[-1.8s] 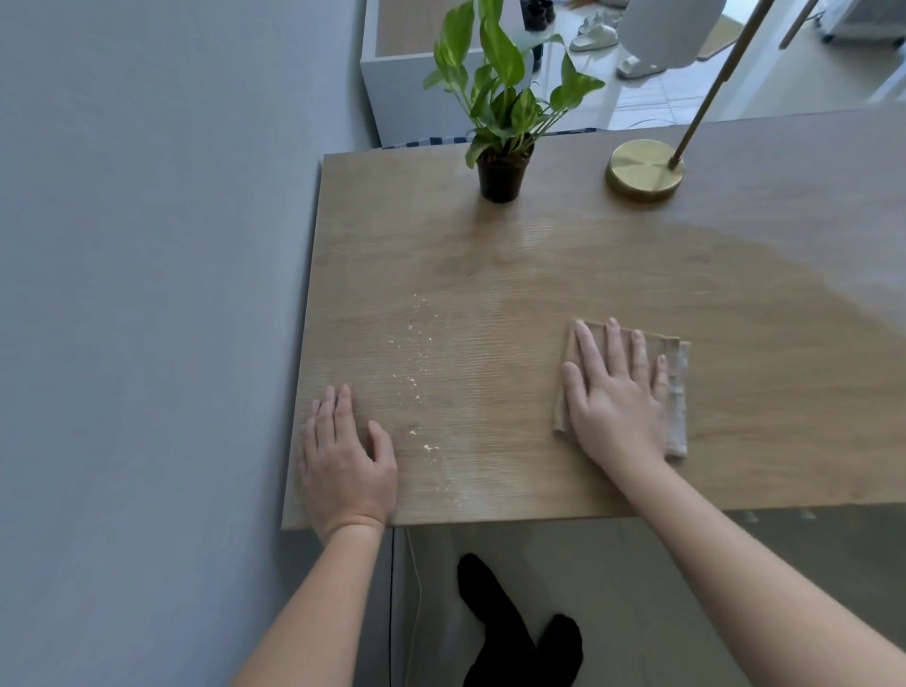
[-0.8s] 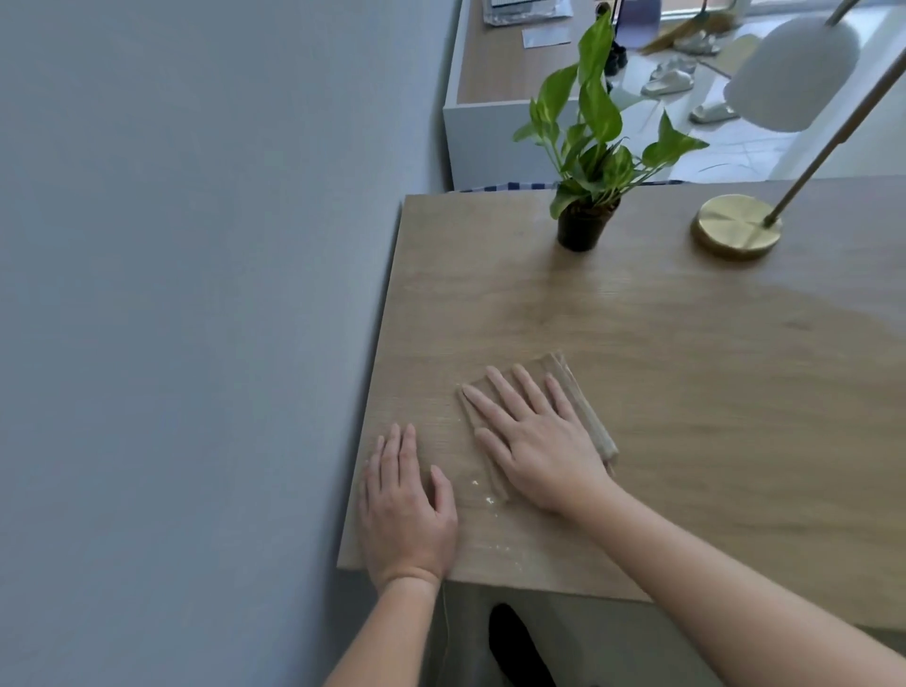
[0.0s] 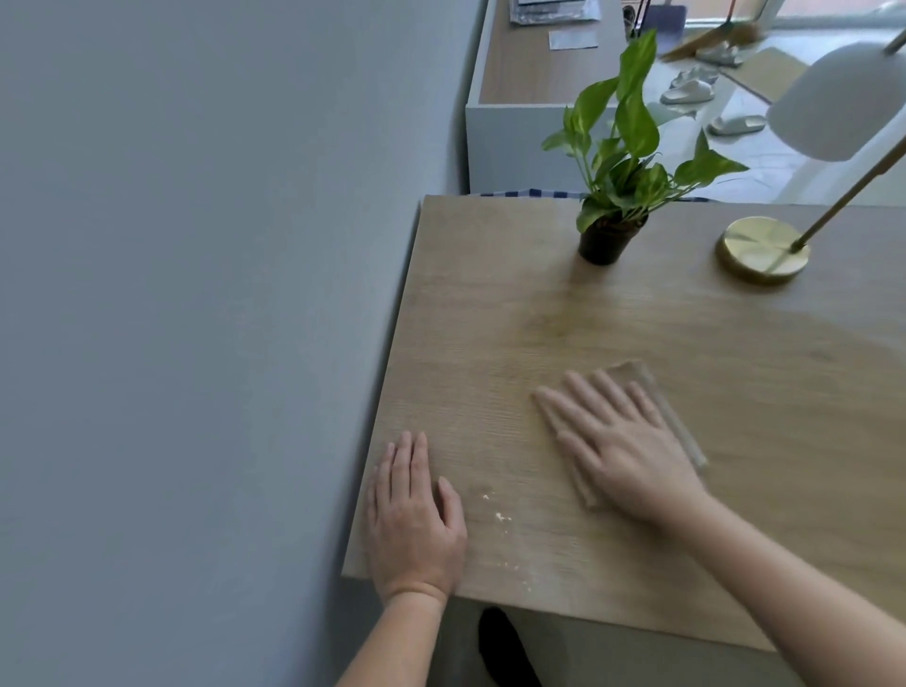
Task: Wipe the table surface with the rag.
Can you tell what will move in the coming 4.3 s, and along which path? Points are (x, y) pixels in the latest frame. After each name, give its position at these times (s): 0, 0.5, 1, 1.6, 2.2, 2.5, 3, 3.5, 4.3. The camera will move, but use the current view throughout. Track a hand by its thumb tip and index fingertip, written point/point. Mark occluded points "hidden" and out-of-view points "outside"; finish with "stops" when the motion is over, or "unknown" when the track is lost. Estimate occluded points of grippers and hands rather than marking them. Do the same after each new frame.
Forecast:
folded beige rag: (620, 431) (523, 484) (529, 476) (584, 477) (633, 348) (565, 508) (538, 512) (620, 453) (576, 384)
right hand: (567, 427)/(554, 382) (466, 491)/(454, 441) (473, 467)/(475, 417) (526, 461)/(534, 411) (588, 326)/(599, 296) (507, 522)/(492, 467) (479, 506)/(481, 451) (567, 429)/(578, 384) (525, 374)/(524, 334)

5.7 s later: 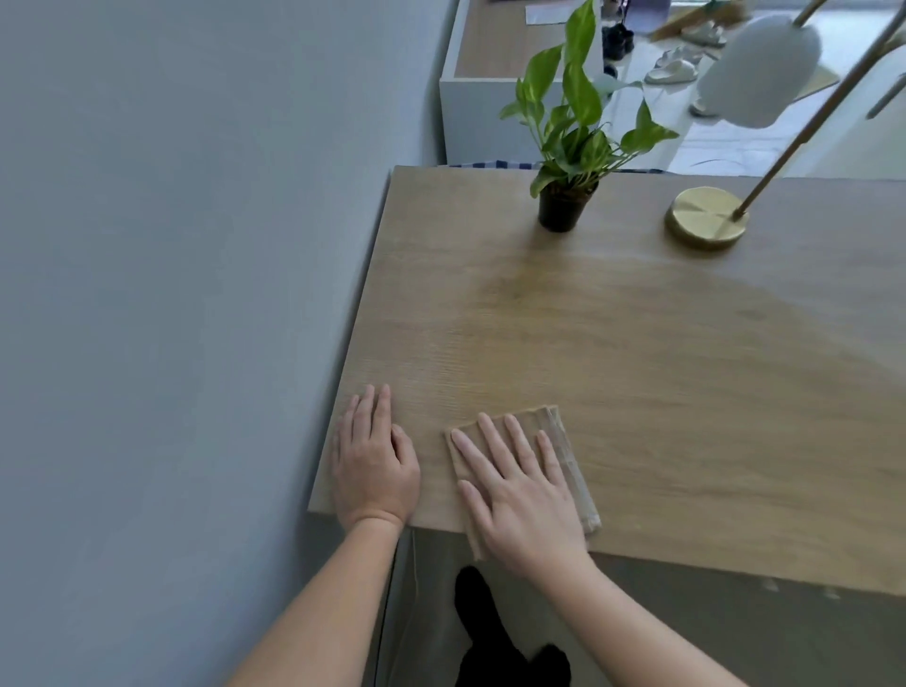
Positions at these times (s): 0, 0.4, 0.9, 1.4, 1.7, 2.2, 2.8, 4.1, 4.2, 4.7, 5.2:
folded beige rag: (520, 479) (622, 392) (520, 476) (518, 476) (425, 397) (377, 448) (431, 488) (362, 492) (405, 501) (379, 482) (370, 427)
left hand: (392, 430)/(378, 392) (391, 430)/(378, 391) (392, 429)/(381, 391) (554, 478)/(535, 423) (452, 385)/(426, 343) (411, 444)/(388, 397) (478, 504)/(454, 437) (399, 495)/(362, 450) (440, 506)/(404, 456) (414, 479)/(381, 432) (401, 418)/(371, 376)
right hand: (467, 481)/(464, 429) (576, 367)/(590, 330) (481, 452)/(478, 407) (629, 442)/(645, 400) (627, 447)/(646, 405) (561, 363)/(576, 324) stops

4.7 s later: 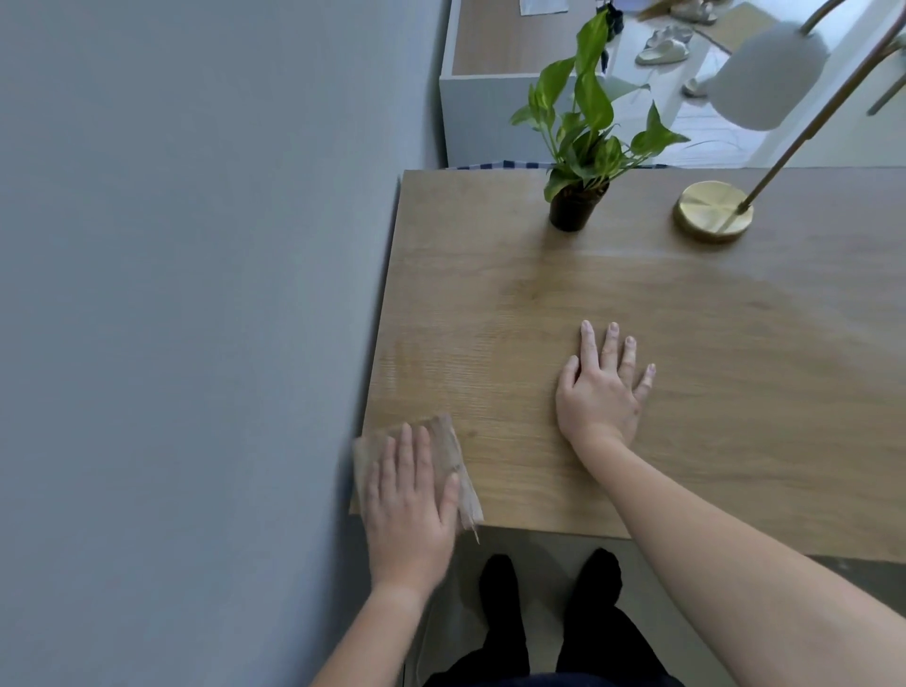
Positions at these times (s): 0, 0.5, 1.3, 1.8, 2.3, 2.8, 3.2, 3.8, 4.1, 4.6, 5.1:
folded beige rag: (416, 482) (404, 430) (419, 367) (429, 219) (430, 195) (414, 330) (407, 473) (449, 406) (454, 316) (452, 190) (457, 257)
left hand: (449, 478)/(414, 435) (433, 420)/(400, 381) (450, 365)/(423, 326) (455, 210)/(433, 184) (458, 191)/(440, 164) (444, 330)/(428, 291) (443, 471)/(419, 423) (490, 399)/(473, 354) (490, 306)/(474, 269) (481, 175)/(463, 153) (490, 243)/(471, 214)
right hand: (579, 361)/(592, 326) (580, 361)/(593, 325) (554, 336)/(570, 299) (554, 338)/(570, 301) (555, 337)/(571, 300) (558, 334)/(571, 299) (556, 339)/(569, 305) (577, 322)/(598, 289) stops

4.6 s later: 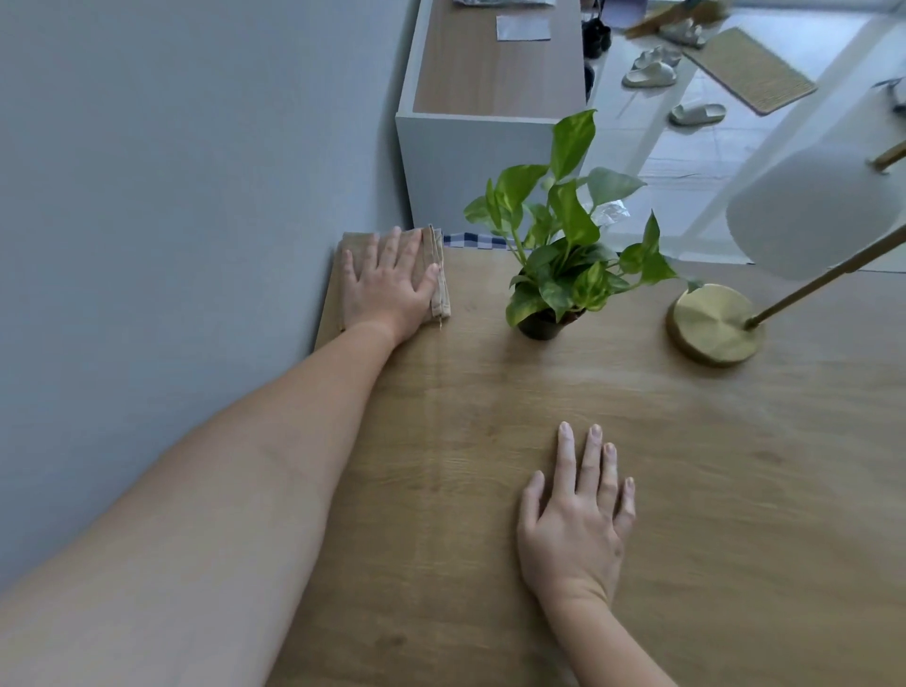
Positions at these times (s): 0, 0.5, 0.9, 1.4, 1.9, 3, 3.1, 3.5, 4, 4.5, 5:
folded beige rag: (396, 278) (395, 378) (392, 599) (310, 581) outside (440, 546) (416, 499) (417, 460) (425, 472) (440, 464) (445, 282)
left hand: (431, 265)/(412, 230) (437, 367)/(416, 320) (449, 592)/(423, 521) (354, 566)/(335, 500) outside/(540, 617) (490, 530)/(446, 468) (456, 469)/(408, 425) (468, 436)/(410, 394) (477, 460)/(468, 408) (490, 456)/(481, 402) (484, 260)/(467, 235)
right hand: (543, 480)/(574, 430) (543, 478)/(572, 429) (544, 488)/(571, 439) (545, 487)/(573, 439) (575, 505)/(568, 461) (659, 518)/(669, 462) (644, 491)/(664, 437) (636, 472)/(662, 421) (635, 471)/(660, 422) (629, 468)/(652, 417) (628, 462)/(652, 412)

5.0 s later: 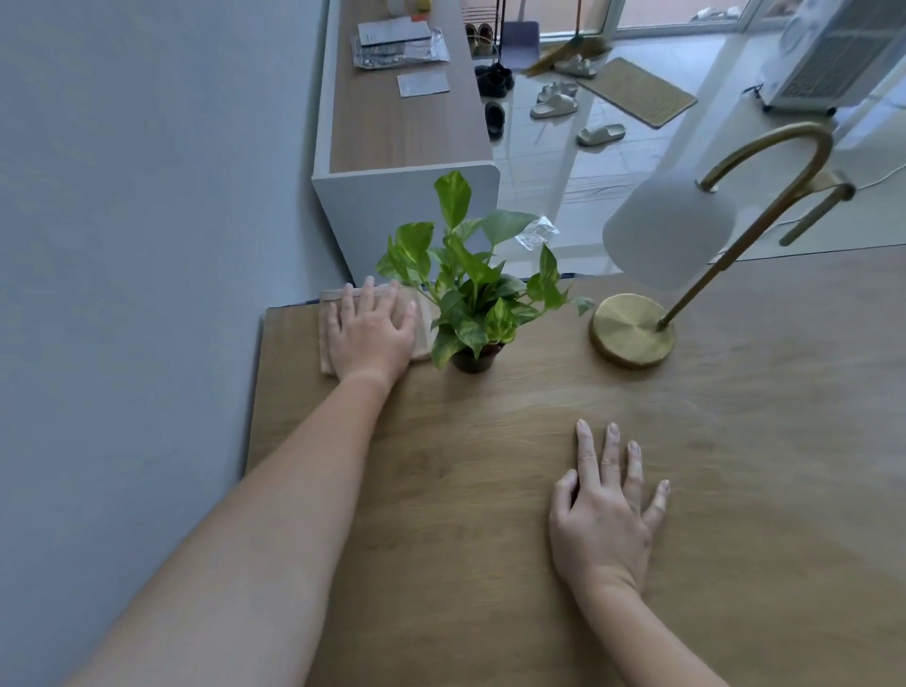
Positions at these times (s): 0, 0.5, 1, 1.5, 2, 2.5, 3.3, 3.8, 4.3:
folded beige rag: (377, 331) (378, 429) (376, 468) (384, 358) (372, 345) (371, 355) (385, 346) (305, 360) (295, 372)
left hand: (410, 305)/(391, 283) (418, 410)/(395, 369) (417, 445)/(386, 397) (421, 346)/(401, 309) (405, 324)/(397, 288) (404, 339)/(399, 300) (419, 333)/(412, 297) (338, 341)/(321, 307) (325, 353)/(306, 318)

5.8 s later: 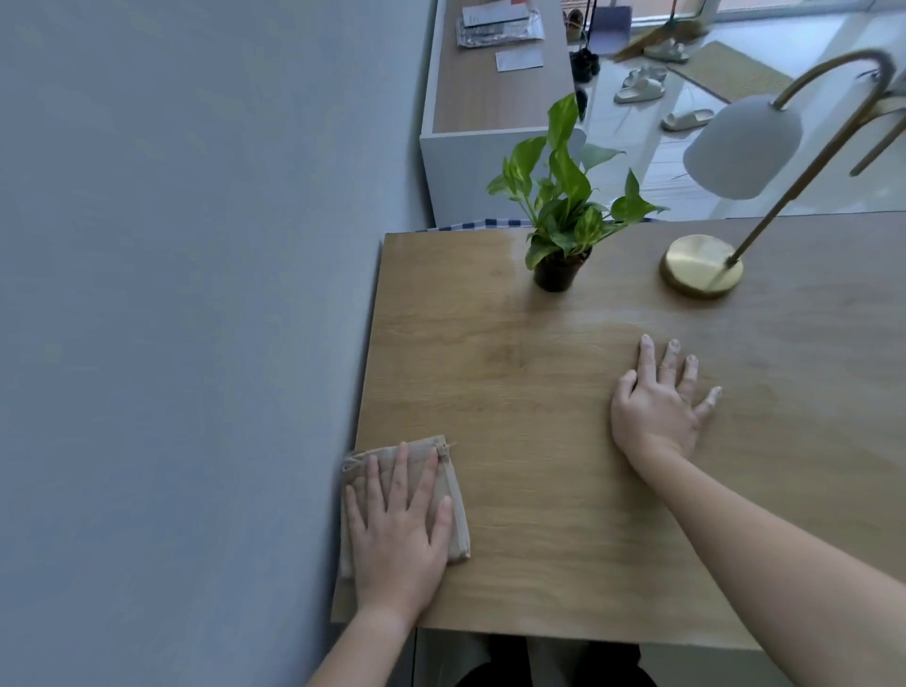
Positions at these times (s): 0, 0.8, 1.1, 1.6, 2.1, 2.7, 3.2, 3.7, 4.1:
folded beige rag: (403, 507) (526, 354) (543, 340) (546, 341) (623, 339) (584, 353) (571, 362) (706, 359) (852, 367)
left hand: (445, 497)/(428, 448) (563, 340)/(542, 303) (569, 327)/(548, 296) (471, 369)/(448, 338) (472, 368)/(446, 335) (472, 368)/(446, 335) (468, 369)/(444, 338) (574, 389)/(552, 352) (616, 396)/(590, 356)
right hand: (636, 374)/(651, 341) (633, 375)/(652, 339) (633, 374)/(651, 338) (512, 334)/(509, 302) (584, 323)/(603, 289) (545, 349)/(556, 313) (530, 359)/(534, 321) (659, 342)/(676, 308) (804, 342)/(822, 313)

